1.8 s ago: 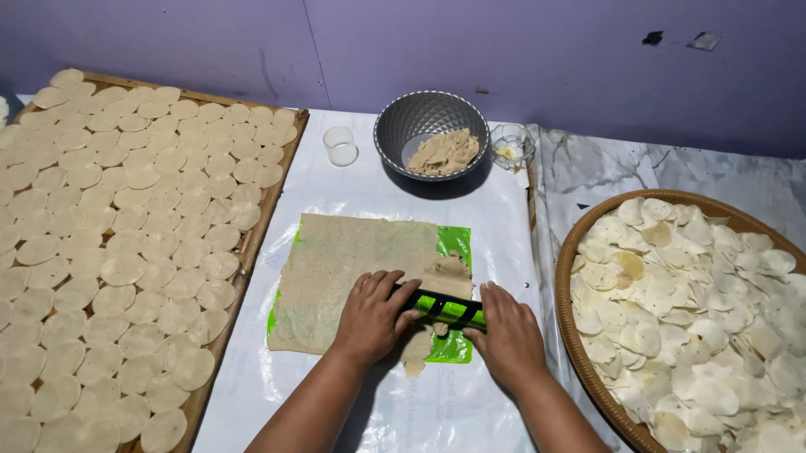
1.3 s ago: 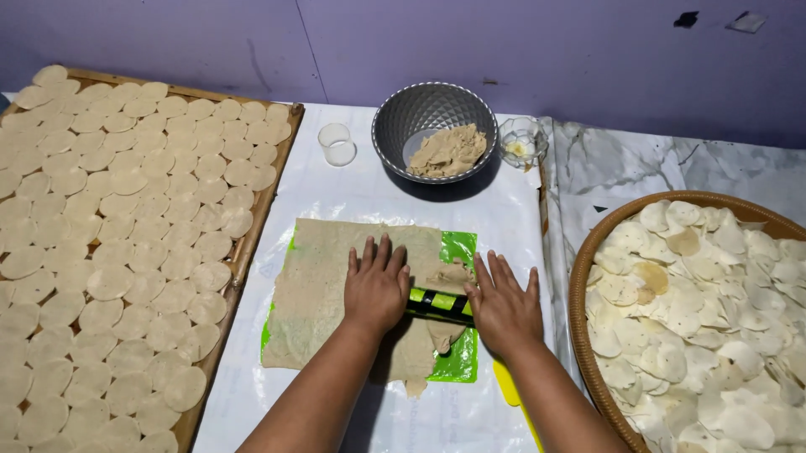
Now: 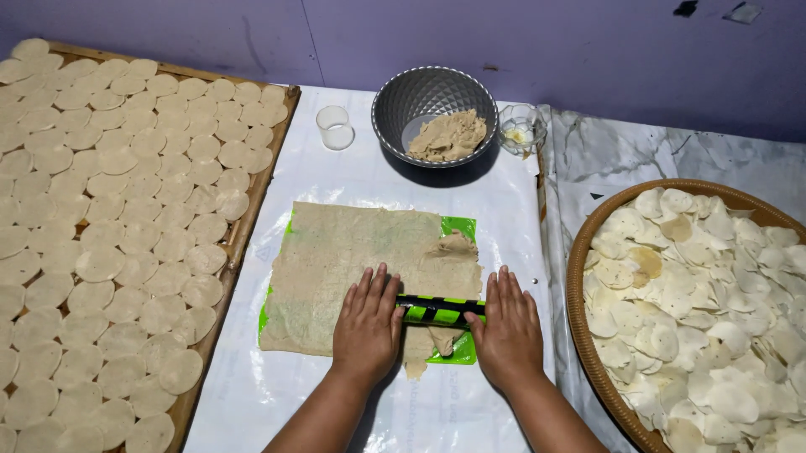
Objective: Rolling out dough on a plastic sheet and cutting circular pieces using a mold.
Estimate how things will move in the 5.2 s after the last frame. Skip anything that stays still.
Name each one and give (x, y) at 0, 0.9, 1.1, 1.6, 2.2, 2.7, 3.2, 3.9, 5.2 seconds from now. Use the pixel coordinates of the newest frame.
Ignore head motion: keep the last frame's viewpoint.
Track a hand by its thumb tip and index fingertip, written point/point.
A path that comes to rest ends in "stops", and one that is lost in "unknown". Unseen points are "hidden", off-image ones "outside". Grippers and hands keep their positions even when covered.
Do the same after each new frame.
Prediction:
green and black striped rolling pin: (438, 311) (433, 266) (431, 289) (444, 291) (436, 330) (439, 364) (428, 372) (428, 372) (431, 231)
left hand: (402, 309)/(394, 275) (395, 241)/(398, 215) (398, 279)/(398, 254) (412, 230)/(389, 210) (401, 310)/(400, 275) (403, 378)/(396, 336) outside/(543, 402) (409, 295)/(409, 273) (405, 216)/(399, 196)
right hand: (471, 313)/(496, 276) (469, 237)/(480, 216) (466, 278)/(488, 250) (479, 228)/(497, 212) (465, 310)/(474, 279) (484, 379)/(487, 335) (516, 300)/(469, 277) (475, 335)/(468, 328) (464, 226)/(482, 211)

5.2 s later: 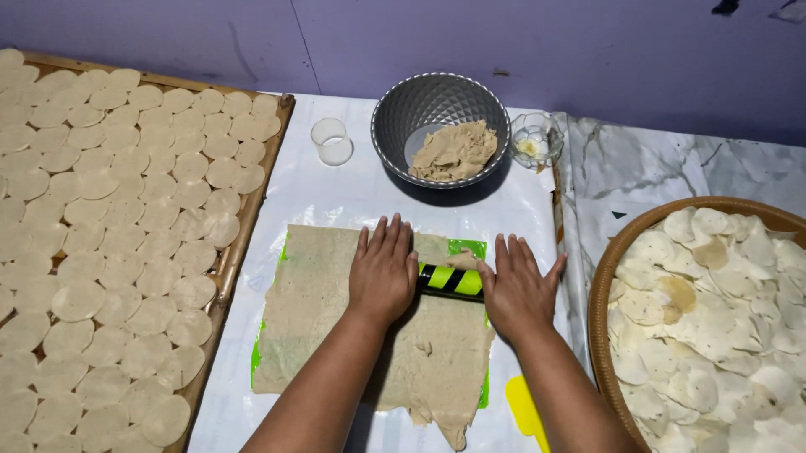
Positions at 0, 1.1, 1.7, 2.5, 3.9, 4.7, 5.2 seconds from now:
green and black striped rolling pin: (447, 281) (464, 258) (448, 248) (447, 193) (445, 271) (433, 345) (426, 393)
left hand: (416, 252)/(408, 226) (413, 277)/(413, 236) (405, 222)/(397, 197) (361, 182)/(363, 151) (394, 269)/(405, 244) (403, 282)/(398, 251) (398, 342)/(394, 308)
right hand: (481, 261)/(500, 241) (512, 280)/(510, 244) (484, 238)/(501, 216) (490, 231)/(502, 209) (479, 301)/(485, 267) (461, 289)/(473, 264) (459, 350)/(473, 310)

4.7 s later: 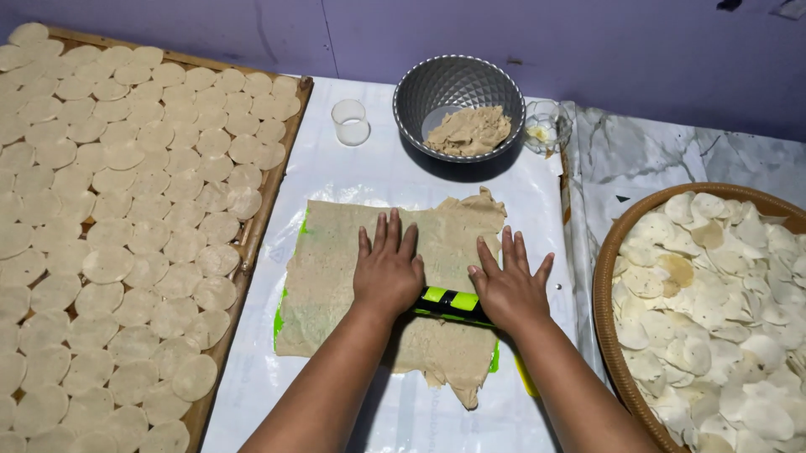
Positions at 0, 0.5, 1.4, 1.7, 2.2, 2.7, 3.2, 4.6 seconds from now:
green and black striped rolling pin: (451, 303) (446, 338) (450, 350) (449, 377) (450, 399) (458, 350) (447, 412) (516, 262)
left hand: (418, 255)/(412, 228) (414, 310)/(409, 279) (408, 295)/(394, 257) (411, 342)/(401, 301) (407, 422)/(404, 379) (443, 305)/(414, 268) (400, 424)/(407, 382) (453, 397)/(458, 353)
right hand: (472, 262)/(482, 242) (471, 318)/(483, 283) (487, 299)/(499, 265) (481, 349)/(492, 313) (496, 419)/(487, 369) (482, 308)/(489, 284) (486, 441)/(481, 389) (517, 321)/(545, 285)

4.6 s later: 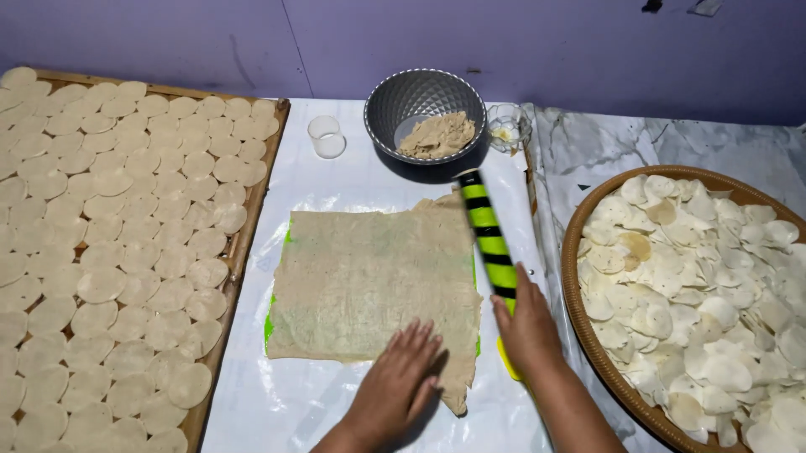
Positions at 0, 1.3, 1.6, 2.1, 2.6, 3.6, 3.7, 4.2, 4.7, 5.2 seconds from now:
green and black striped rolling pin: (490, 245) (524, 250) stops
yellow plastic spatula: (513, 367) (505, 372) (413, 385) (451, 381) (521, 311) (513, 203) (510, 206) (549, 284) (535, 367) (518, 353)
ragged beige dough scraps: hidden hidden (417, 398) (417, 398) (417, 398) (433, 362) (434, 365) (414, 260) (462, 197) (370, 167)
left hand: (437, 375)/(440, 335) (444, 415)/(450, 389) (442, 417)/(448, 396) (441, 413)/(448, 387) (439, 412)/(446, 385) (449, 405)/(445, 384) (447, 395)/(446, 381) (412, 268)/(416, 259) (457, 212)/(458, 185) (362, 185)/(360, 164)
right hand: (497, 302)/(520, 266) (530, 378)/(527, 362) (423, 371)/(424, 359) (453, 372)/(458, 362) (516, 303)/(512, 302) (512, 208)/(506, 208) (512, 210)/(508, 207) (550, 298)/(549, 288) (537, 379)/(528, 360) (524, 362)/(530, 371)

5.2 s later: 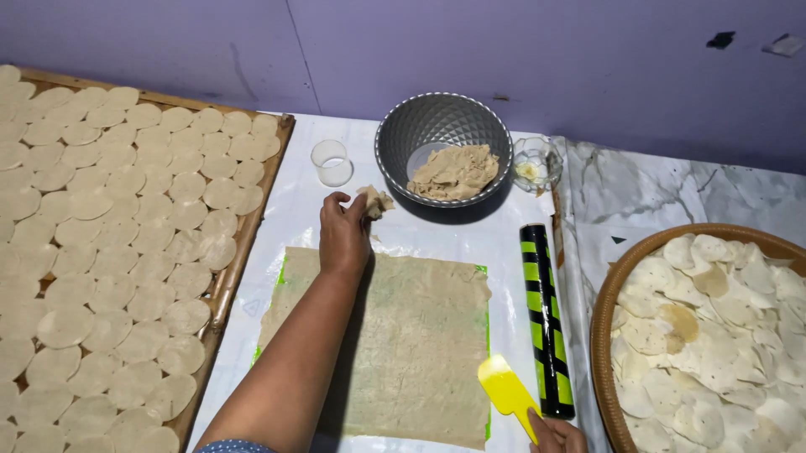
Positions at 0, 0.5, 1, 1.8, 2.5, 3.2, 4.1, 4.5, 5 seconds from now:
yellow plastic spatula: (526, 415) (542, 419) (560, 424) (565, 428) (539, 428) stops
small clear round cutter cup: (331, 162) (323, 158) (338, 194) (472, 429) (411, 400) (264, 391) (269, 377) (304, 371) (318, 386)
left hand: (364, 220)/(363, 197) (340, 172)/(286, 136) (356, 209)/(319, 177) outside/(461, 398) (245, 444)/(229, 416) (242, 426)/(243, 402) stops

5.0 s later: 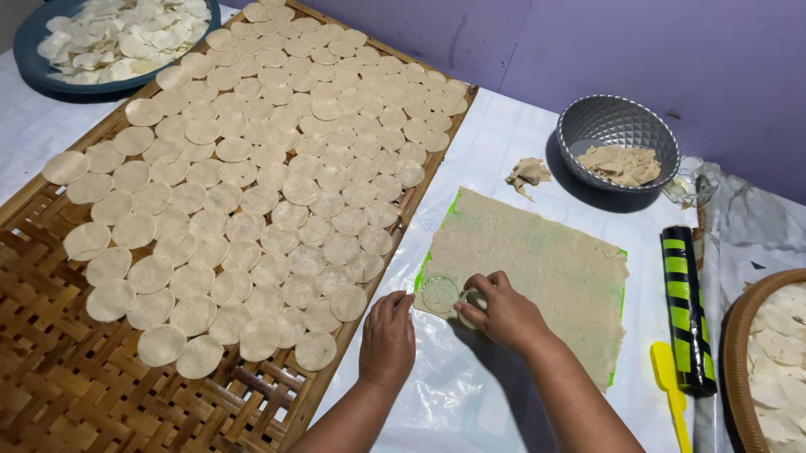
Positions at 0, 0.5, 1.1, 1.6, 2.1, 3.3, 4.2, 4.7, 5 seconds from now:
small clear round cutter cup: (474, 306) (473, 307) (517, 316) (512, 323) (509, 321) (553, 340) (597, 365) (587, 359) (585, 358)
right hand: (457, 305)/(470, 295) (457, 309)/(466, 297) (504, 311)/(513, 298) (495, 323)/(506, 315) (493, 320)/(505, 312) (535, 341)/(544, 331) (586, 359)/(593, 341) (571, 359)/(581, 345) (570, 360)/(579, 348)

